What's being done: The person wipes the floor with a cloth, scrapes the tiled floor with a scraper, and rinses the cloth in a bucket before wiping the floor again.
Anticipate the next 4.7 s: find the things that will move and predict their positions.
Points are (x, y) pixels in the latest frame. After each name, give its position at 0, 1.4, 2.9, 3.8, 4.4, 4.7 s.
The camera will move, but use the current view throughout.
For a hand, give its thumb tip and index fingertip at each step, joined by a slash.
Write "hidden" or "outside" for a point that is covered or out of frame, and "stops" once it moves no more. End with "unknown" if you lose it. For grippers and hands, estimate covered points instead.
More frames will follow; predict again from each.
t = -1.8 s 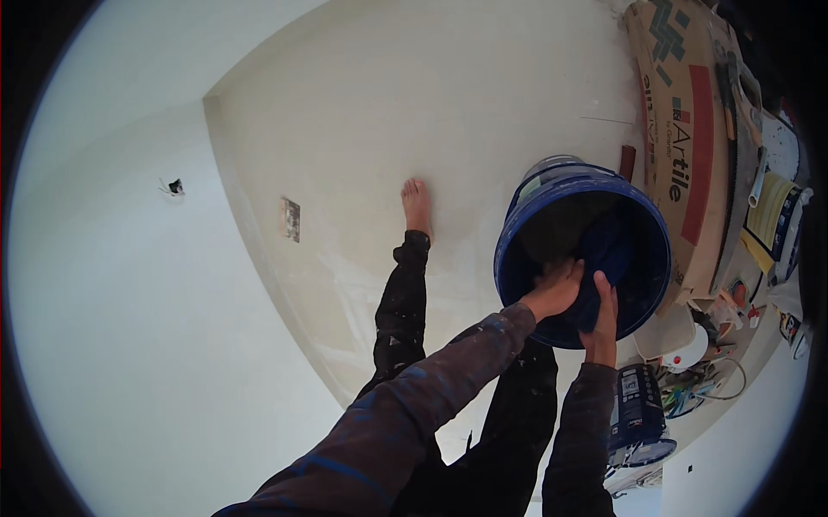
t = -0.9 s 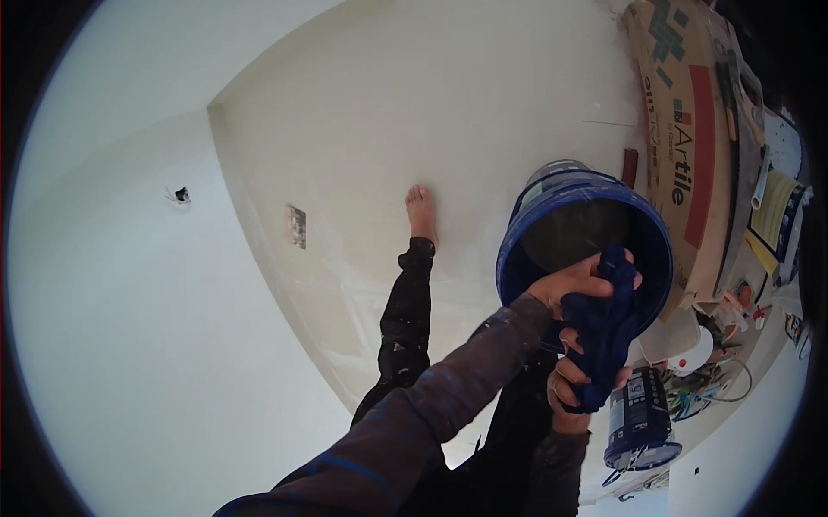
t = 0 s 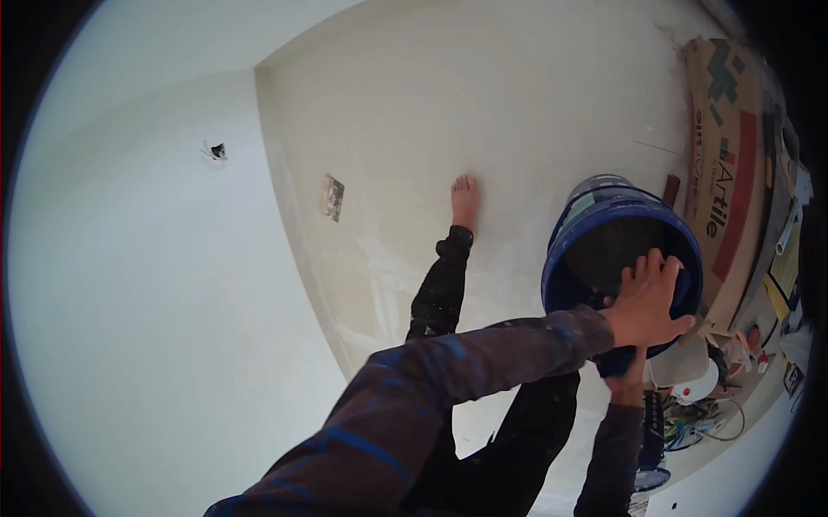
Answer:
dark blue cloth: (616, 361) (655, 289) (311, 284) (290, 248) (295, 233) (292, 227)
wide metal scraper with wooden handle: (331, 198) (331, 198) (330, 202) (452, 176) (462, 174) (462, 174)
left hand: (675, 312)/(673, 261) (640, 323)/(639, 277) (306, 302)/(303, 301) (274, 270)/(271, 262) (285, 250)/(278, 238) (286, 246)/(283, 237)
right hand: (634, 332)/(621, 315) (618, 343)/(627, 335) (326, 198)/(315, 195) (438, 184)/(442, 172) (314, 199)/(307, 187) (297, 220)/(291, 214)

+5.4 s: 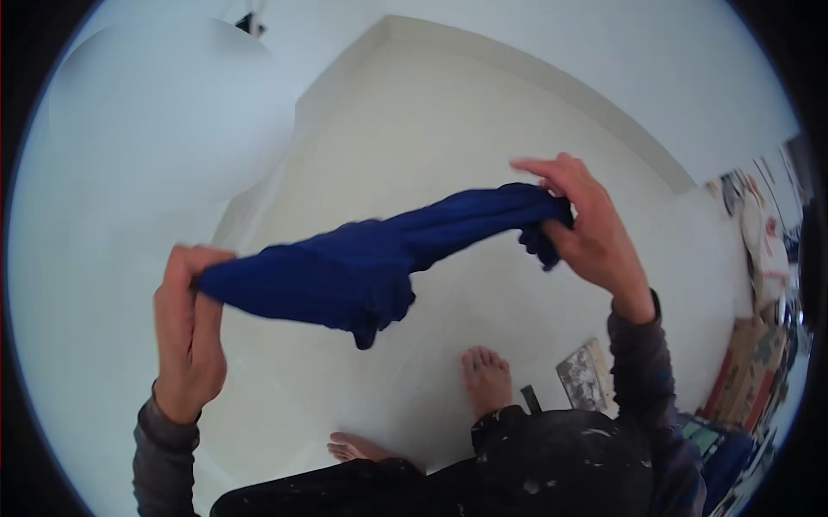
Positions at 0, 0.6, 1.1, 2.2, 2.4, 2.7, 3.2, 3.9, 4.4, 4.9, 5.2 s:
dark blue cloth: (369, 261) (346, 223) (445, 258) (319, 234) (318, 263) (399, 285) (400, 242) (381, 236) (309, 206) (326, 266) (319, 189)
left hand: (218, 277)/(227, 280) (136, 239)/(174, 236) (447, 360)/(459, 341) (369, 274)/(356, 249) (369, 312)/(355, 282) (438, 358)/(446, 327) (444, 308)/(438, 273) (407, 289)/(413, 257) (339, 240)/(327, 213) (367, 319)/(366, 291) (360, 234)/(347, 202)
right hand: (552, 222)/(525, 177) (481, 149)/(505, 122) (532, 241)/(518, 226) (312, 201)/(321, 166) (322, 236)/(319, 224) (462, 252)/(477, 237) (424, 204)/(441, 172) (417, 188)/(444, 155) (312, 162)/(326, 127) (361, 223)/(357, 190) (330, 136)/(335, 109)

